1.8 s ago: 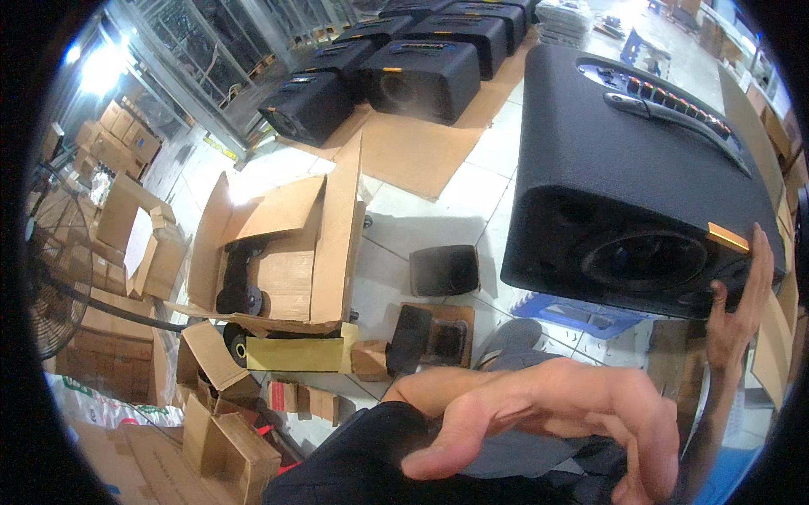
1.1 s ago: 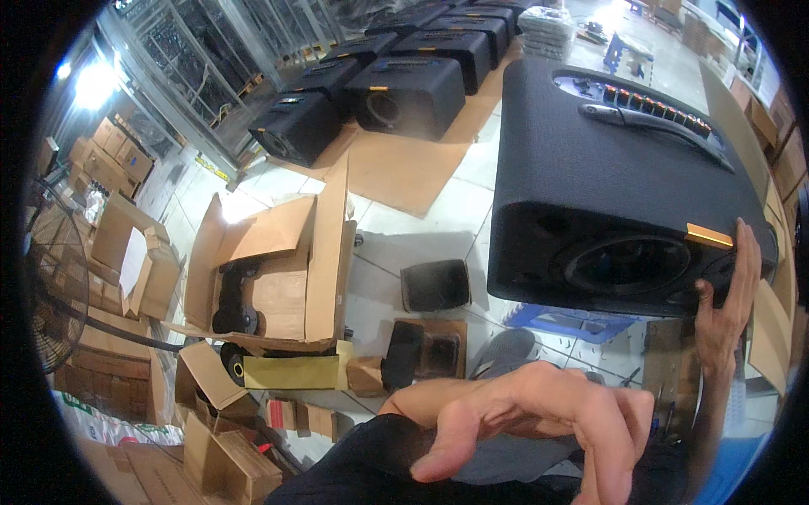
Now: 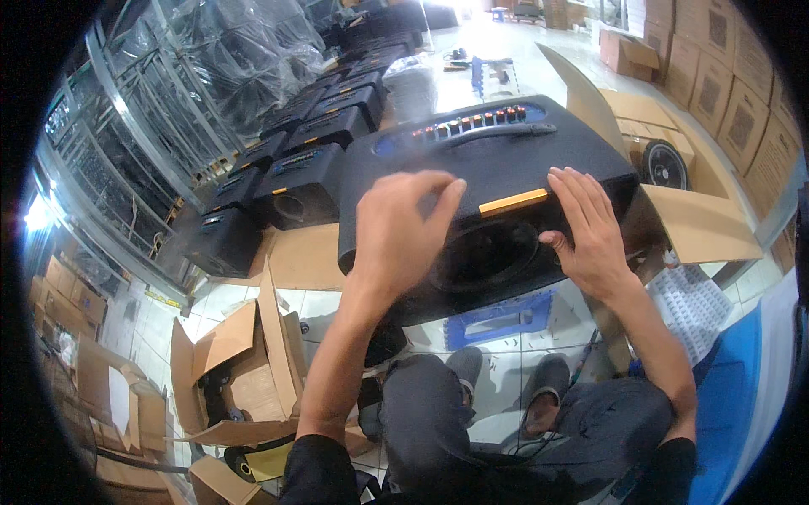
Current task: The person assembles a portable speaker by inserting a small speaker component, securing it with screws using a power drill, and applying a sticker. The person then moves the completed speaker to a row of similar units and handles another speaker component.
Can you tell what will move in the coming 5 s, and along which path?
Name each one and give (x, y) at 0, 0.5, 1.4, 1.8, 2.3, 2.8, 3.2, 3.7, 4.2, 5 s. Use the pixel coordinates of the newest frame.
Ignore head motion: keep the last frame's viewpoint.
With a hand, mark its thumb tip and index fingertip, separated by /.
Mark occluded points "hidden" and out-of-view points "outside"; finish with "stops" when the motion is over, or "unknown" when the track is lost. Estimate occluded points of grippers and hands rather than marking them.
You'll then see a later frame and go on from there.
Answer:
left hand: (452, 193)/(444, 185) (454, 178)/(436, 180) (355, 298)/(349, 288) (343, 323)/(346, 318) (641, 340)/(633, 346) (661, 323)/(661, 328) stops
right hand: (541, 235)/(556, 177) (543, 231)/(554, 174) (683, 226)/(684, 222) (684, 328)/(686, 327) (663, 338)/(670, 331) (663, 337)/(670, 331) (667, 333)/(672, 330) (673, 331)/(676, 328) (669, 331)/(673, 328) (676, 328)/(677, 329)

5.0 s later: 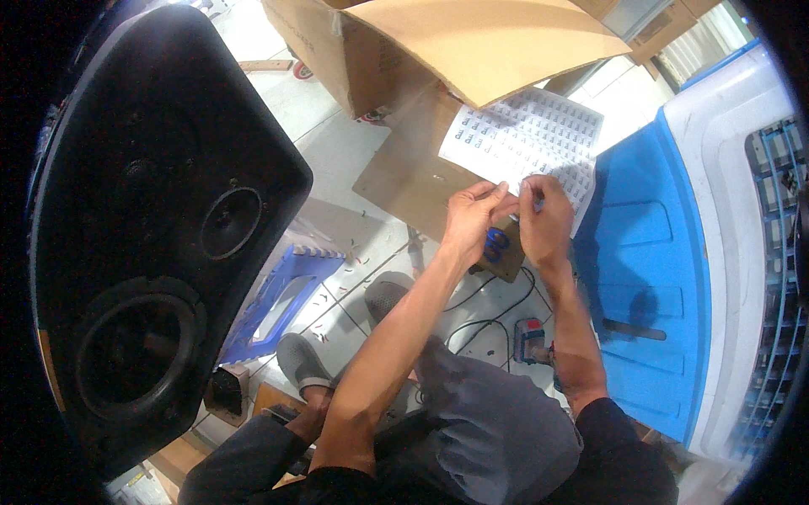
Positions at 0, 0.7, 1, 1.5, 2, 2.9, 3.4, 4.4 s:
small white sticker: hidden hidden hidden (518, 189) (498, 203) (256, 341) (254, 355) (240, 363)
left hand: (505, 184)/(510, 189) (504, 186)/(508, 189) (505, 185)/(508, 188) (502, 187)/(507, 190) (479, 258)/(470, 230) (272, 371)/(248, 374) (269, 372)/(246, 371) (235, 378)/(239, 369)
right hand: (526, 185)/(527, 184) (517, 191)/(523, 189) (522, 191)/(527, 193) (517, 191)/(524, 188) (515, 211)/(505, 202) (261, 343)/(285, 353) (261, 353)/(286, 368) (251, 368)/(255, 361)

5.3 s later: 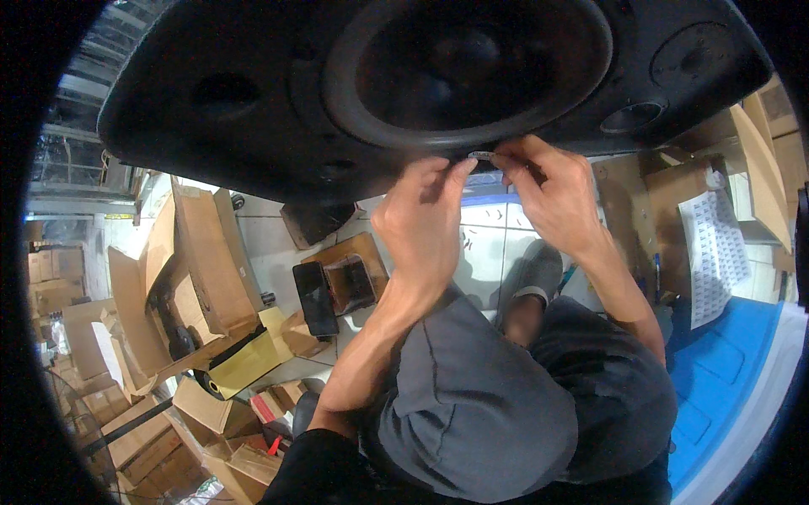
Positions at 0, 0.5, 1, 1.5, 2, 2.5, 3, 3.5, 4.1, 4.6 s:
left hand: (461, 168)/(443, 165) (461, 159)/(445, 169) (457, 158)/(443, 168) (456, 156)/(445, 166) (457, 161)/(437, 168) (457, 160)/(436, 173) (453, 163)/(434, 175) (451, 172)/(438, 171) (398, 274)/(426, 267) (344, 300)/(397, 290)
right hand: (510, 163)/(504, 154) (507, 161)/(501, 151) (500, 161)/(503, 154) (495, 157)/(504, 154) (498, 159)/(510, 156) (502, 156)/(511, 154) (507, 155)/(513, 155) (514, 166)/(514, 151) (606, 391)/(620, 336) (583, 374)/(603, 331)

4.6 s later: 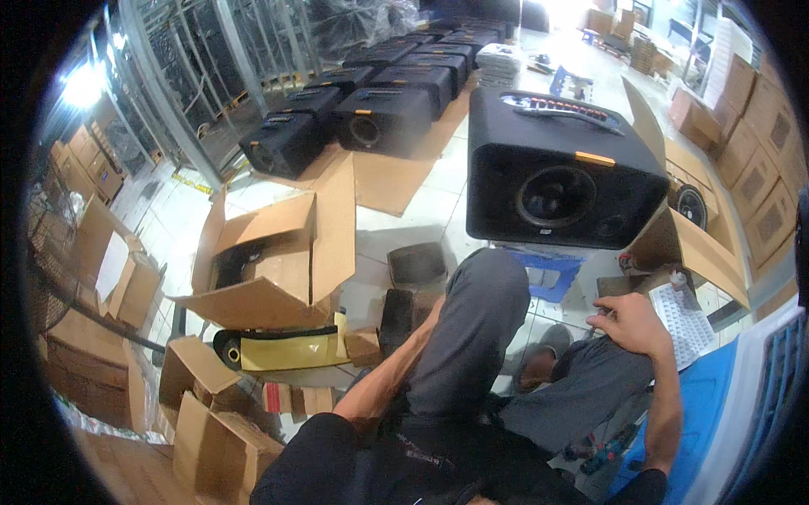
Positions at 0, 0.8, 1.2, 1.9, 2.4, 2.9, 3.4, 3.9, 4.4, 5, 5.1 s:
black portable speaker with fitted woofer: (562, 168) (562, 168) (562, 168) (542, 168) (559, 191) (561, 212) (558, 211) (625, 167) (645, 168) (595, 77) (584, 65)
left hand: (464, 284)/(487, 297) (460, 282)/(486, 296) (428, 283)/(453, 298) (438, 262)/(438, 252) (455, 289)/(440, 290) (455, 349)/(442, 365) outside (421, 405)/(414, 428) (357, 179)/(354, 199) (295, 104)/(287, 117) (318, 69)/(313, 79)
right hand: (590, 320)/(597, 310) (587, 308)/(589, 295) (617, 165)/(620, 163) (574, 154)/(587, 134) (573, 188)/(582, 173) (577, 209)/(588, 204) (560, 199)/(573, 204) (630, 147)/(653, 164) (661, 144)/(685, 165) (597, 56)/(613, 71) (585, 48)/(599, 59)

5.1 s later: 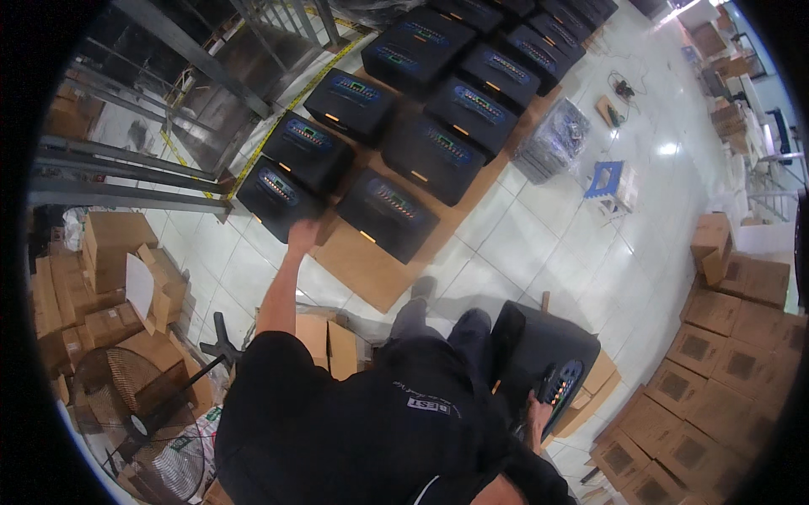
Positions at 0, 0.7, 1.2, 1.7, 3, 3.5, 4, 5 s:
black portable speaker with fitted woofer: (541, 369) (581, 238) (596, 199) (599, 192) (591, 174) (574, 180) (559, 154) (553, 155)
left hand: (317, 225)/(313, 229) (322, 119)/(317, 121) (384, 71)/(377, 72) (386, 104)/(378, 106) (415, 71)/(403, 73) (412, 53)/(405, 57) (407, 70)/(404, 76) (372, 54)/(371, 59)
right hand: (531, 393)/(532, 398) (579, 257)/(584, 271) (598, 212)/(604, 227) (603, 206)/(610, 223) (588, 186)/(589, 204) (568, 196)/(568, 215) (560, 172)/(567, 198) (550, 174)/(558, 191)

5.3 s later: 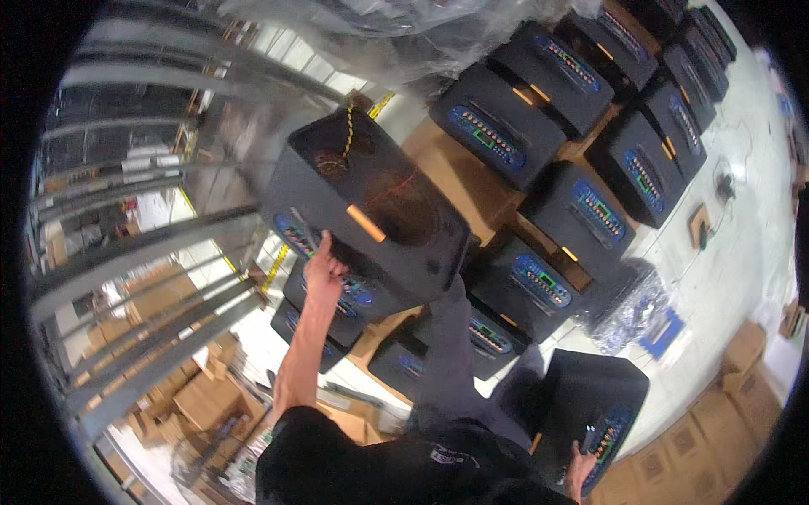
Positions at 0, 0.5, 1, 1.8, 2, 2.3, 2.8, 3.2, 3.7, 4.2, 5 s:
black portable speaker with fitted woofer: (588, 419) (565, 323) (452, 214) (434, 184) (435, 186) (429, 185) (437, 180) (437, 180) hidden hidden hidden
black speaker cabinet with empty holes and loose wires: (360, 217) (313, 337) (335, 366) (358, 378) (365, 382) (356, 377) (328, 299) (431, 256) (637, 418) (591, 480) outside
left hand: (326, 232)/(324, 254) (302, 346)/(303, 364) (328, 399)/(337, 411) (351, 425)/(362, 426) (353, 431)/(363, 433) (341, 421)/(351, 418) (302, 307)/(315, 318) (394, 273)/(376, 283) (643, 468)/(638, 471) (602, 503)/(611, 494) outside
right hand: (573, 443)/(576, 448) (573, 355)/(589, 368) (457, 212)/(480, 220) (425, 187)/(448, 183) (427, 189)/(449, 186) (431, 202)/(446, 191) (639, 355)/(642, 366) (564, 410)/(557, 411) (577, 418)/(584, 388) (529, 486)/(544, 463) outside/(515, 504)

